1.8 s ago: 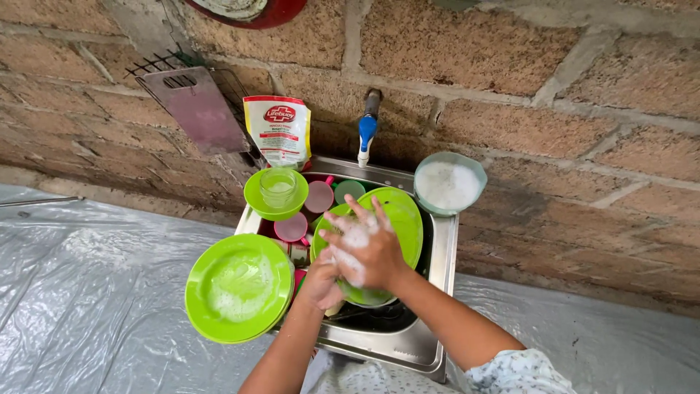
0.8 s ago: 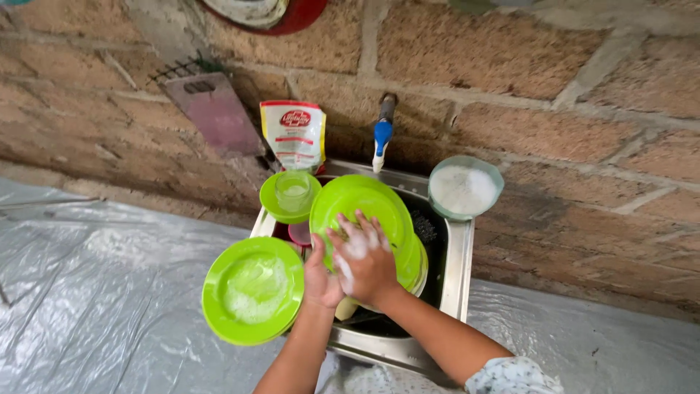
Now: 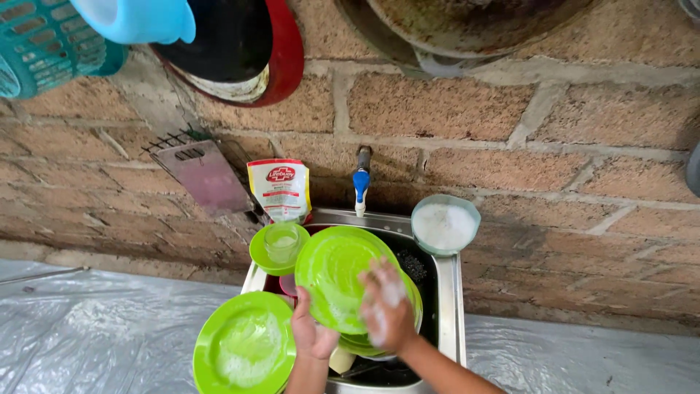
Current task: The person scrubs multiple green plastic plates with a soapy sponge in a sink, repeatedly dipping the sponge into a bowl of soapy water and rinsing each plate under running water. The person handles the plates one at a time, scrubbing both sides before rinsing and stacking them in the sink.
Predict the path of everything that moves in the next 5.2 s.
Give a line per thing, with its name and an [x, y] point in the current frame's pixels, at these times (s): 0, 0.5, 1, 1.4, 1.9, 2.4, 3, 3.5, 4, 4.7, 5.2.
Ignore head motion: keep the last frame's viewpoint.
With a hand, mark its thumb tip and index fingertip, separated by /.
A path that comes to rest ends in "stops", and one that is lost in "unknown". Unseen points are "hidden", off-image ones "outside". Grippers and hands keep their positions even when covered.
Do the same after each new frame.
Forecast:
green plastic plate: [346, 279] [375, 287] [352, 285] [377, 282] [370, 294] [352, 277] [372, 302] [342, 283] [335, 265] [334, 289] [272, 325]
soapy yellow-green sponge: hidden hidden hidden hidden hidden hidden hidden hidden [353, 297] [396, 262] [332, 288]
left hand: [301, 288]/[326, 272] [330, 286]/[351, 272] [303, 295]/[328, 281] [330, 295]/[339, 285] [325, 299]/[349, 285] [308, 292]/[331, 275] [328, 302]/[345, 291] [300, 295]/[318, 279] [331, 293]/[331, 298] [334, 339]/[354, 327] [291, 385]/[279, 360]
right hand: [364, 305]/[364, 274] [329, 289]/[325, 263] [381, 263]/[381, 243] [327, 315]/[317, 286] [365, 250]/[361, 234] [364, 310]/[376, 270] [322, 294]/[323, 273] [383, 239]/[375, 241] [354, 277]/[367, 259] [367, 271]/[374, 263] [312, 295]/[321, 286]

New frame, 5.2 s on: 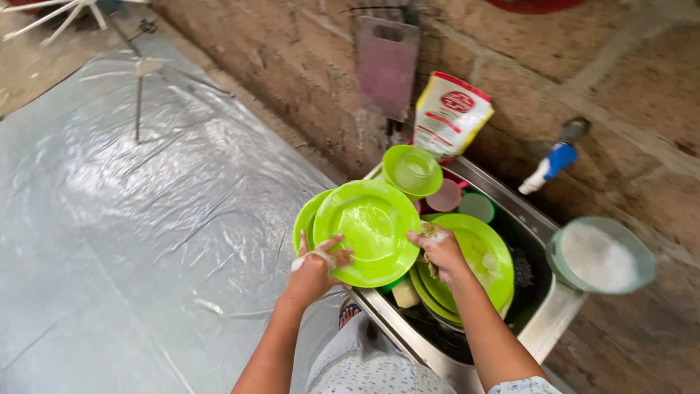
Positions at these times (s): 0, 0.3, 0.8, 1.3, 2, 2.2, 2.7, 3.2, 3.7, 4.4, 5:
green plastic plate: [366, 232] [343, 229] [340, 232] [339, 232] stops
green plastic plate: [467, 262] [467, 262] [467, 262] [467, 262] [467, 262] [458, 259] [459, 261] [478, 255] [468, 255] [528, 256] [515, 258]
soapy yellow-green sponge: [428, 236] [400, 228] [389, 232] [386, 233] [501, 274] [504, 290] [513, 299] [508, 302] [504, 303] [534, 299] [591, 240]
left hand: [351, 288]/[352, 263] [323, 271]/[299, 220] [329, 278]/[293, 218] [328, 290]/[296, 221] [428, 259]/[422, 229] [422, 256]/[412, 230] [431, 249]/[414, 234] [447, 229]/[435, 214] [440, 230]/[424, 214] [518, 233]/[494, 211] [486, 254]/[474, 234]
right hand: [408, 230]/[416, 228] [380, 228]/[393, 225] [383, 233]/[390, 230] [381, 237]/[391, 228] [490, 277]/[506, 269] [495, 289]/[512, 282] [493, 292]/[507, 285] [489, 295]/[498, 289] [485, 298]/[494, 291] [516, 295]/[526, 290] [568, 247]/[599, 235]

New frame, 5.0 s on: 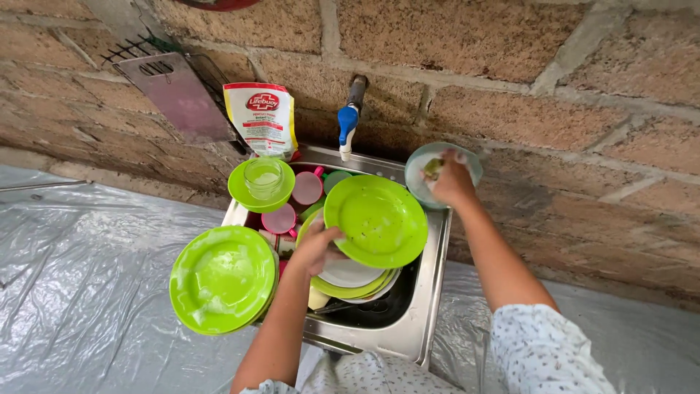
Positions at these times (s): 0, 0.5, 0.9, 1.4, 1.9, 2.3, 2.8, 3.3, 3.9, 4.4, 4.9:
green plastic plate: [375, 220] [360, 226] [360, 223] [370, 236] [334, 226] [346, 239] [337, 242] [331, 239] [350, 250] [350, 242] [332, 225]
soapy yellow-green sponge: [433, 169] [414, 183] [398, 194] hidden hidden hidden hidden hidden hidden hidden hidden
left hand: [348, 231]/[341, 215] [331, 259]/[330, 232] [335, 261]/[330, 235] [337, 274]/[337, 244] [309, 272]/[302, 247] [313, 279]/[308, 251] [304, 284]/[301, 251] [302, 283]/[298, 249] [313, 291]/[314, 260] [315, 274]/[316, 245] [306, 260]/[298, 237]
right hand: [419, 184]/[438, 161] [426, 181]/[433, 162] [409, 178]/[404, 185] [321, 225]/[317, 190] [343, 227]/[326, 205] [292, 272]/[264, 250] [296, 238]/[282, 206] [312, 213]/[299, 180] [314, 220]/[300, 186] [322, 194]/[321, 165] [331, 252]/[334, 216]

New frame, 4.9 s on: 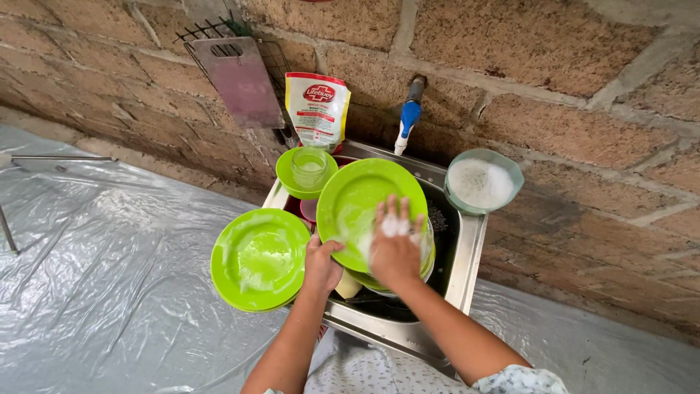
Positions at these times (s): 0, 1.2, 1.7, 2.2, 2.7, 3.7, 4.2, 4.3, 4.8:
green plastic plate: [372, 216] [379, 223] [389, 231] [396, 239] [377, 227] [379, 217] [382, 227] [390, 233] [399, 240]
left hand: [344, 247]/[337, 225] [350, 261]/[346, 231] [352, 264]/[352, 236] [359, 270]/[359, 241] [345, 260]/[343, 229] [308, 222]/[348, 210] [350, 264]/[348, 234] [355, 267]/[355, 235] [361, 267]/[364, 236]
right hand: [377, 239]/[381, 205] [382, 224]/[374, 199] [343, 249]/[327, 218] [359, 219]/[352, 189] [385, 193]/[387, 163] [335, 260]/[323, 223] [389, 217]/[390, 187] [391, 203]/[395, 172] [367, 232]/[352, 204]

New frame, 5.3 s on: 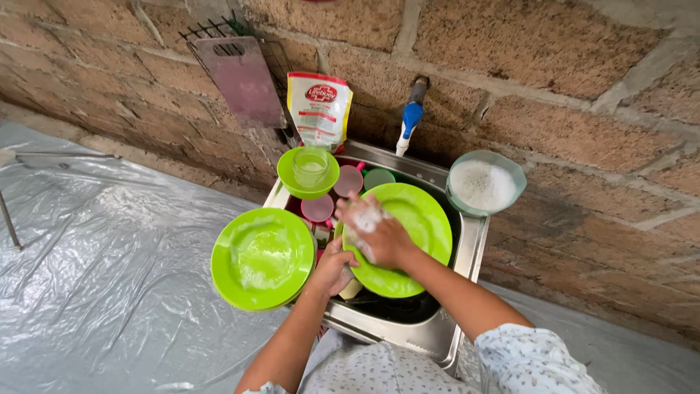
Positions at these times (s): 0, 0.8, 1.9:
green plastic plate: [397, 239] [379, 227] [390, 231]
left hand: [358, 265]/[362, 236] [349, 258]/[344, 228] [355, 262]/[356, 231]
right hand: [351, 240]/[337, 213] [368, 236]/[394, 207] [380, 188]/[388, 158]

